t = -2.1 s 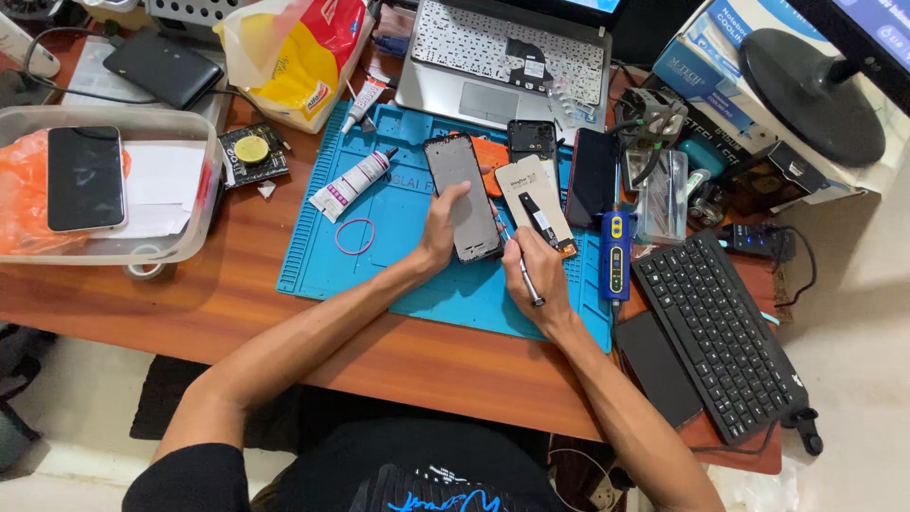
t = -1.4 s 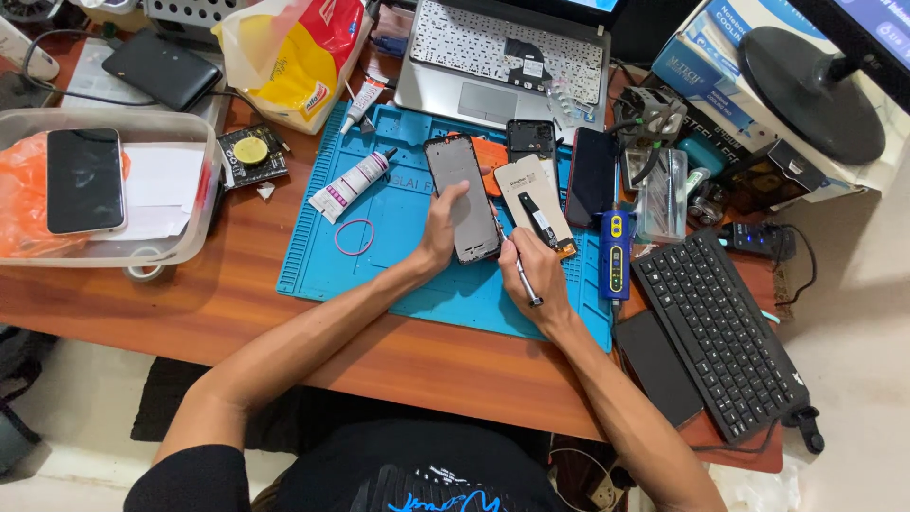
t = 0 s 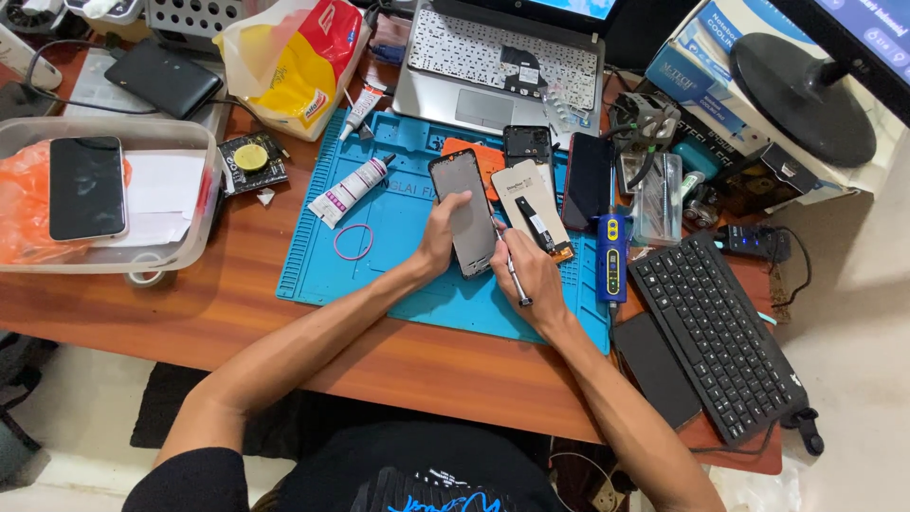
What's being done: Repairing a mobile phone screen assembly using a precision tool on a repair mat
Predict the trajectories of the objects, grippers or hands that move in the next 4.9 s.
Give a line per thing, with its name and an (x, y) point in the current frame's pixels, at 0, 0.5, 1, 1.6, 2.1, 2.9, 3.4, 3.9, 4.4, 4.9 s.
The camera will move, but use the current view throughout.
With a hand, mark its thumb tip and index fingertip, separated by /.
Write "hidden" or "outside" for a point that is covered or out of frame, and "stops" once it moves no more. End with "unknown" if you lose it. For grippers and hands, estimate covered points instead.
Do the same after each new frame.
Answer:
left hand: (477, 196)/(483, 196) (479, 193)/(482, 197) (469, 190)/(467, 195) (478, 190)/(464, 190) (473, 190)/(468, 190) (467, 189)/(465, 195) (485, 190)/(489, 197) (466, 194)/(463, 199) stops

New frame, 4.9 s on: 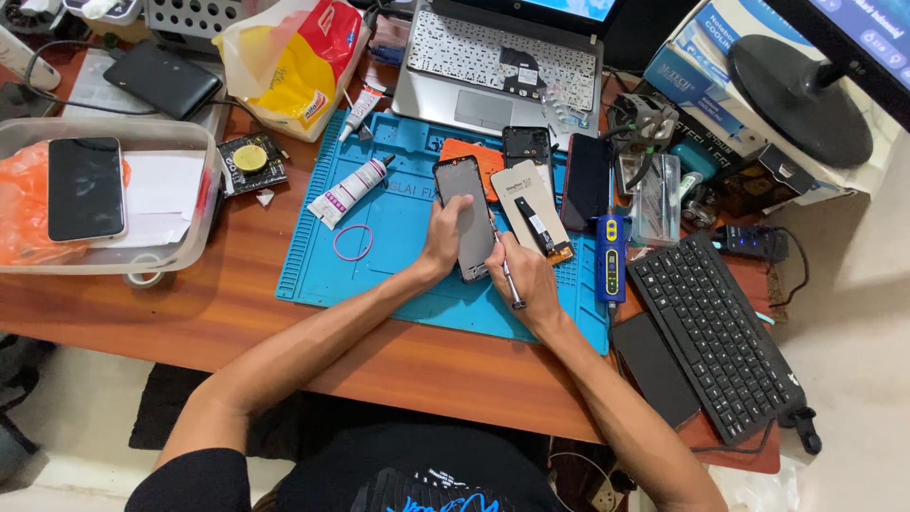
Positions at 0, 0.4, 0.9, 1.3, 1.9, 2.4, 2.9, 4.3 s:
right hand: (498, 246)/(495, 248) (499, 247)/(495, 253) (497, 245)/(492, 243) (496, 246)/(493, 247) (500, 244)/(500, 263) stops

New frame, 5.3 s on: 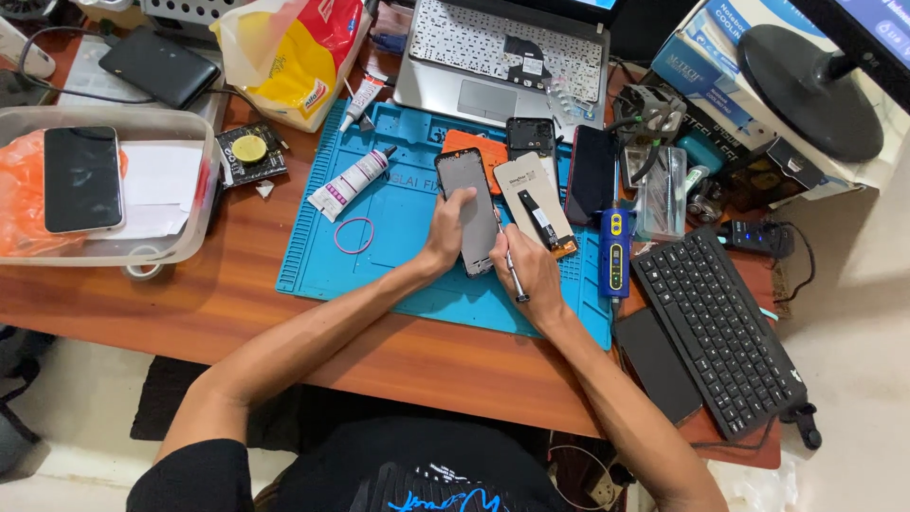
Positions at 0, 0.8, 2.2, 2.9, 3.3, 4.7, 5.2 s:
left hand: (473, 190)/(466, 192) (469, 188)/(467, 193) (470, 187)/(459, 188) (486, 181)/(470, 184) (479, 184)/(457, 187) (476, 194)/(478, 170) (488, 191)/(486, 168)

